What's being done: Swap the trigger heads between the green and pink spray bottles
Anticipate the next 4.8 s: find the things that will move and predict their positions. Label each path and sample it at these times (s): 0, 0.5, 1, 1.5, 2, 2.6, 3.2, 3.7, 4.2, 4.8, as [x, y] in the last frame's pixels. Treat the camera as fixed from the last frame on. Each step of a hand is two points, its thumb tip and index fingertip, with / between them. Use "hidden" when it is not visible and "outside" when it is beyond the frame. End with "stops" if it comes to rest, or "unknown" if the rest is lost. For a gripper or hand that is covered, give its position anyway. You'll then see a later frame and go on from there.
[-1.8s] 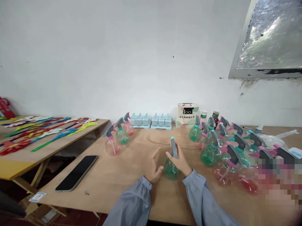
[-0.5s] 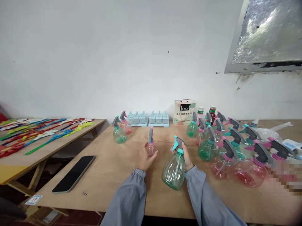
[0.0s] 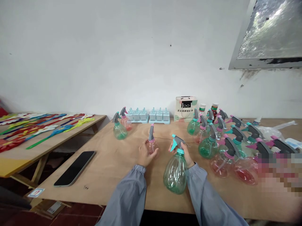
green spray bottle: [176, 168] [175, 163] [174, 161] [182, 146] [182, 145] [180, 126] [181, 125] stops
pink spray bottle: [151, 143] [151, 143] [151, 143] [151, 142] [151, 143] [151, 143] [152, 143] [170, 150] [175, 153] [176, 156]
green spray bottle: [119, 128] [119, 128] [119, 128] [119, 128] [119, 128] [119, 128] [119, 128] [119, 128] [119, 128] [156, 143]
left hand: [156, 148]/[149, 140] [156, 149]/[149, 140] [156, 149]/[149, 140] [156, 149]/[149, 140] [156, 149]/[149, 140] [156, 149]/[149, 140] [156, 150]/[149, 141] [162, 154]/[155, 141] [123, 125]/[116, 124] [160, 147]/[152, 141]
right hand: [180, 141]/[171, 144] [180, 140]/[173, 141] [180, 139]/[174, 140] [182, 139]/[183, 137] [174, 152]/[191, 144] [176, 132]/[185, 129] [177, 132]/[185, 129] [163, 148]/[167, 135] [172, 145]/[171, 139] [179, 138]/[173, 138]

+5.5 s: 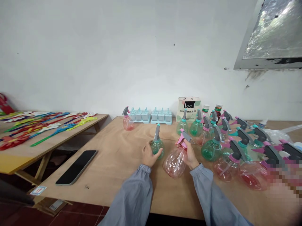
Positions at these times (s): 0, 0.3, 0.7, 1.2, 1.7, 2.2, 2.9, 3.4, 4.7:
pink spray bottle: [176, 158] [176, 158] [175, 158] [190, 145] [189, 143] [188, 135] [186, 132] stops
green spray bottle: [156, 144] [156, 144] [156, 143] [157, 144] [157, 144] [157, 144] [171, 154] [174, 156] [179, 167]
pink spray bottle: [128, 121] [128, 121] [128, 121] [128, 121] [128, 121] [128, 121] [128, 121] [129, 120] [153, 147]
left hand: [160, 149]/[153, 141] [160, 148]/[153, 141] [160, 149]/[153, 141] [160, 149]/[153, 141] [160, 149]/[153, 141] [161, 149]/[153, 141] [153, 143]/[153, 139] [130, 120]/[131, 115] [160, 153]/[160, 147]
right hand: [183, 139]/[178, 141] [181, 140]/[176, 140] [180, 141]/[176, 141] [188, 137]/[189, 138] [187, 144]/[194, 139] [184, 139]/[193, 133] [169, 149]/[176, 136] [172, 152]/[175, 137] [183, 139]/[173, 142]

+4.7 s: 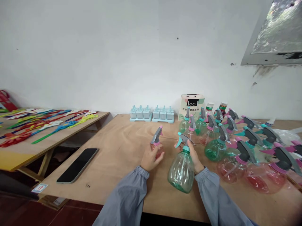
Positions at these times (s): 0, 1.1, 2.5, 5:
green spray bottle: [182, 167] [185, 166] [195, 148] [195, 149]
pink spray bottle: [155, 146] [156, 146] [157, 149] [166, 158]
left hand: [162, 152]/[162, 146] [162, 153]/[162, 146] [158, 146]/[151, 131] [165, 143]/[166, 141]
right hand: [187, 138]/[175, 141] [189, 138]/[182, 138] [196, 143]/[196, 141] [195, 144]/[195, 142]

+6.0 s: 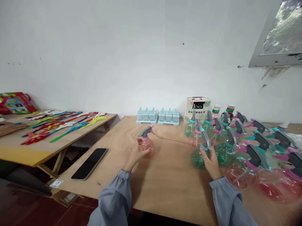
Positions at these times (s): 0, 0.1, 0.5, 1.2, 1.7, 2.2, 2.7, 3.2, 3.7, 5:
pink spray bottle: [196, 134] [196, 134] [196, 134] [196, 134] [198, 136] [195, 141] [193, 144] stops
green spray bottle: [201, 153] [199, 153] [194, 154] [182, 152] [172, 159] [172, 163] [172, 163] [173, 162] [173, 166] [122, 134]
pink spray bottle: [146, 143] [143, 140] [140, 133] [136, 120] stops
right hand: [201, 148]/[202, 146] [200, 149]/[201, 146] [193, 155]/[195, 148] [181, 159]/[184, 150] [193, 141]/[205, 133] [189, 146]/[198, 137] [187, 150]/[196, 140] unknown

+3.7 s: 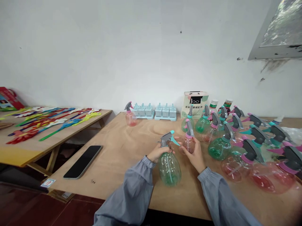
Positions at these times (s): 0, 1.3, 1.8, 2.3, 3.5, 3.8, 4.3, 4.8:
green spray bottle: [187, 122] [187, 122] [187, 122] [187, 122] [188, 121] [187, 130] [191, 144] [191, 145]
pink spray bottle: [189, 141] [188, 141] [186, 141] [185, 142] [165, 151] [165, 157] [169, 159] [169, 158]
green spray bottle: [169, 163] [116, 131] [120, 127] [124, 122] stops
left hand: [172, 151]/[178, 141] [123, 128]/[110, 125] unknown
right hand: [183, 147]/[191, 137] [183, 147]/[192, 137] [181, 148]/[189, 138] [179, 149]/[188, 139] [182, 125]/[194, 122] [181, 136]/[194, 131] [185, 153]/[197, 143] [184, 154]/[196, 144]

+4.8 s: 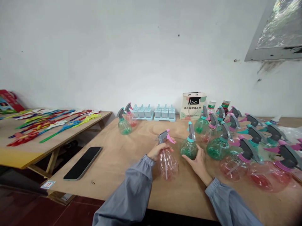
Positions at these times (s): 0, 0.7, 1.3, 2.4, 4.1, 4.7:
green spray bottle: [189, 145] [189, 145] [189, 145] [189, 145] [170, 163] [175, 165]
pink spray bottle: [168, 158] [167, 159] [165, 161] [114, 132] stops
pink spray bottle: [236, 163] [236, 163] [236, 163] [236, 163] [203, 158] [196, 149]
left hand: [171, 146]/[173, 141] [170, 145]/[171, 143] [170, 145]/[172, 141] [118, 123]/[112, 123] [173, 150]/[177, 141] [174, 148]/[178, 139]
right hand: [183, 154]/[195, 144] [183, 154]/[195, 144] [184, 155]/[195, 144] [184, 154]/[195, 144] [196, 159]/[200, 149] [190, 151]/[196, 145]

